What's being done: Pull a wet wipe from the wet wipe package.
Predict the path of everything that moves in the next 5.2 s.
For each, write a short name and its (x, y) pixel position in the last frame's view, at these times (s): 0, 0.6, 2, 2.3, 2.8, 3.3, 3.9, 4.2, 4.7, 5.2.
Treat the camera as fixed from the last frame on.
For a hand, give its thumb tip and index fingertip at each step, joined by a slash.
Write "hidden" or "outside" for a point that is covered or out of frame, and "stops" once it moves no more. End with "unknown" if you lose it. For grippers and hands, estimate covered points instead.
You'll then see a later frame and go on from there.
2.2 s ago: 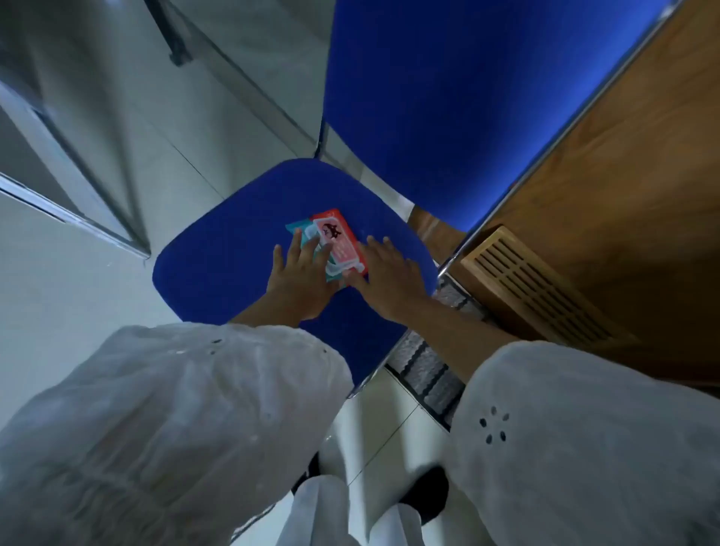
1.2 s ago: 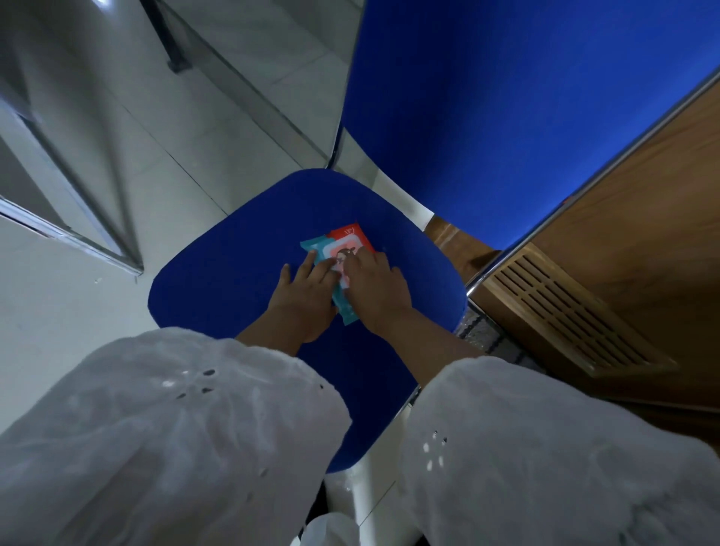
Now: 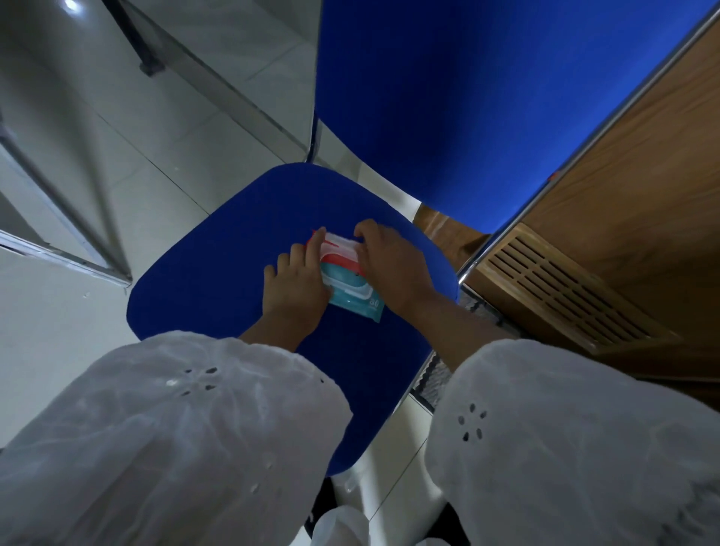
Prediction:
red and teal wet wipe package: (349, 276) (349, 275) (348, 275) (350, 276) (334, 274) (339, 280) (357, 283) stops
white wet wipe: hidden hidden hidden hidden hidden hidden (367, 261) (379, 262) (375, 278) (384, 276)
left hand: (328, 281)/(316, 227) (358, 275)/(336, 252) (349, 281)/(350, 249) (334, 255)/(333, 238) (325, 253)/(327, 243) (331, 263)/(334, 254) (342, 270)/(342, 263) (360, 279)/(358, 269) (321, 252)/(333, 238) (320, 227)/(322, 232)
right hand: (359, 248)/(361, 236) (371, 289)/(368, 255) (370, 304)/(366, 258) (368, 287)/(368, 262) (343, 268)/(341, 260) (343, 271)/(348, 261) (377, 249)/(371, 255) (387, 244)/(392, 253) (380, 257)/(381, 252) (374, 265)/(367, 256)

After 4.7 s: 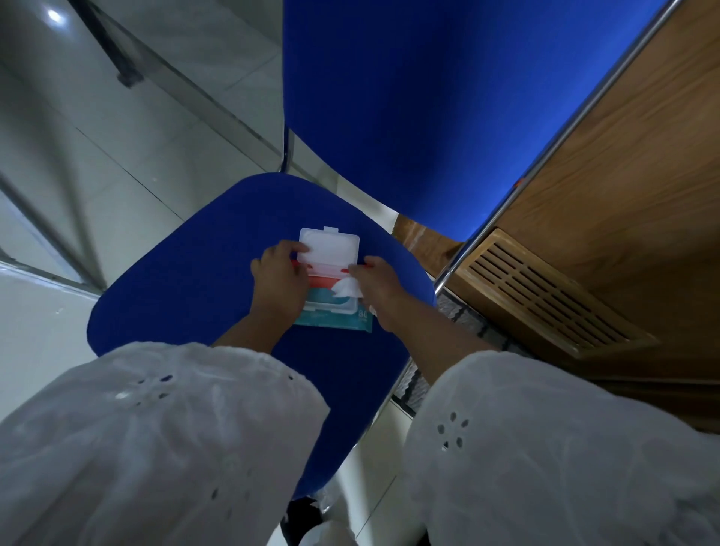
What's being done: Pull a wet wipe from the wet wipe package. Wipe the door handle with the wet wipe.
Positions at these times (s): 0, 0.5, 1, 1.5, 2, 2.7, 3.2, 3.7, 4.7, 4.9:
red and teal wet wipe package: (324, 293) (324, 297) (328, 298) (382, 293) (382, 293) hidden hidden hidden hidden hidden
white wet wipe: (349, 288) (356, 286) (363, 333) (446, 195) hidden hidden hidden hidden hidden hidden
left hand: (291, 263)/(304, 248) (288, 238)/(291, 243) (312, 300)/(313, 281) (423, 144)/(412, 170) unknown
right hand: (352, 267)/(355, 262) (345, 276)/(338, 267) (341, 303)/(339, 297) (473, 182)/(447, 172) unknown

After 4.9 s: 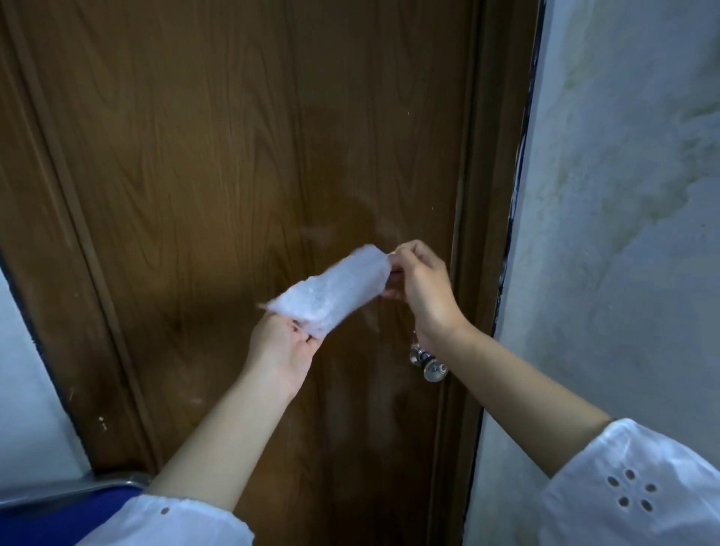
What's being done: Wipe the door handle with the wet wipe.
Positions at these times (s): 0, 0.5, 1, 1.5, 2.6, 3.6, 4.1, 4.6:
white wet wipe: (332, 292) (378, 329) (350, 341) (347, 365) (422, 353) (418, 362) stops
left hand: (297, 298)/(305, 287) (317, 290)/(329, 291) (342, 306)/(345, 305) (353, 322)/(359, 326) (419, 343)/(409, 319) (401, 367)/(418, 357) (404, 368)/(420, 352) (408, 374)/(422, 351)
right hand: (391, 252)/(385, 262) (383, 251)/(370, 258) (360, 283)/(359, 281) (355, 342)/(349, 329) (433, 335)/(438, 322) (411, 357)/(425, 343) (411, 358)/(436, 347) (412, 360)/(436, 342)

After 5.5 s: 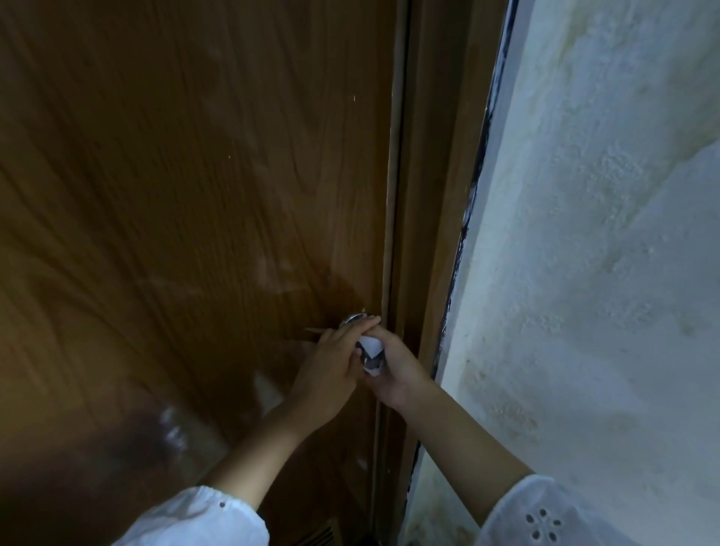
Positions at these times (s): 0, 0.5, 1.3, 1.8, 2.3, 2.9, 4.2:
white wet wipe: (371, 349) (381, 340) (382, 358) (378, 355) (373, 355) (377, 353) (365, 326)
left hand: (359, 345)/(377, 310) (379, 345)/(381, 337) (375, 359)/(367, 332) (377, 352)/(367, 323) (378, 350)/(364, 324) (374, 357)/(365, 335) (368, 364)/(370, 327)
right hand: (360, 326)/(352, 331) (394, 341)/(388, 337) (388, 353)/(387, 350) (390, 344)/(384, 341) (381, 346)/(379, 343) (387, 344)/(380, 344) (363, 336)/(366, 320)

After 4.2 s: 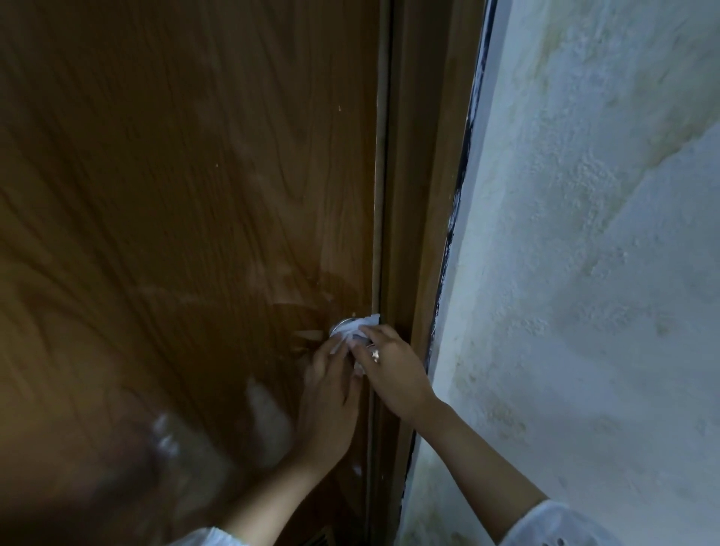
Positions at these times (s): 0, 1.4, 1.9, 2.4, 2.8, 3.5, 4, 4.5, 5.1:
white wet wipe: (354, 331) (349, 329) (342, 340) (349, 326) (355, 328) (359, 334) (364, 333) (371, 345) (367, 353)
left hand: (357, 369)/(359, 332) (370, 379)/(352, 334) (359, 389)/(364, 376) (350, 360)/(366, 342) (352, 346)/(367, 331) (358, 353)/(370, 330) (348, 353)/(357, 331) (353, 362)/(367, 350) (356, 365)/(361, 352)
right hand: (353, 341)/(356, 325) (342, 345)/(346, 327) (324, 365)/(328, 351) (353, 339)/(347, 333) (366, 341)/(358, 334) (388, 339)/(357, 343) (376, 338)/(367, 335) (366, 361)/(361, 353) (366, 367)/(360, 356)

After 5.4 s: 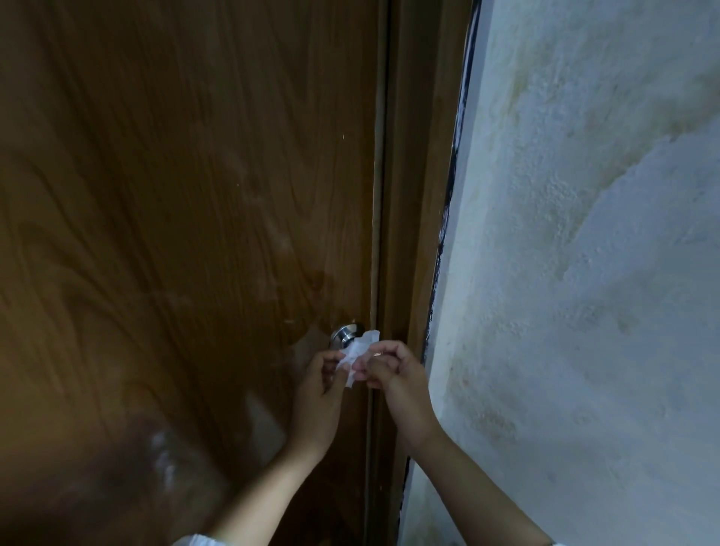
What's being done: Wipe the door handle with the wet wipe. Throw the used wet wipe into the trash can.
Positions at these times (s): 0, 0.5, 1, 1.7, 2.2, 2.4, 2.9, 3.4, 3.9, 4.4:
white wet wipe: (358, 353) (343, 375) (342, 374) (332, 371) (335, 379) (332, 373) (380, 392) outside outside outside
left hand: (346, 364)/(350, 353) (339, 372)/(344, 365) (338, 374)/(338, 366) (326, 377)/(329, 369) (329, 381)/(316, 356) (335, 375)/(336, 366) (371, 391)/(378, 379) outside outside outside
right hand: (363, 357)/(363, 346) (344, 379)/(346, 374) (346, 376)/(348, 371) (330, 376)/(329, 369) (342, 373)/(333, 370) (330, 373)/(327, 369) (387, 385)/(379, 379) outside outside outside

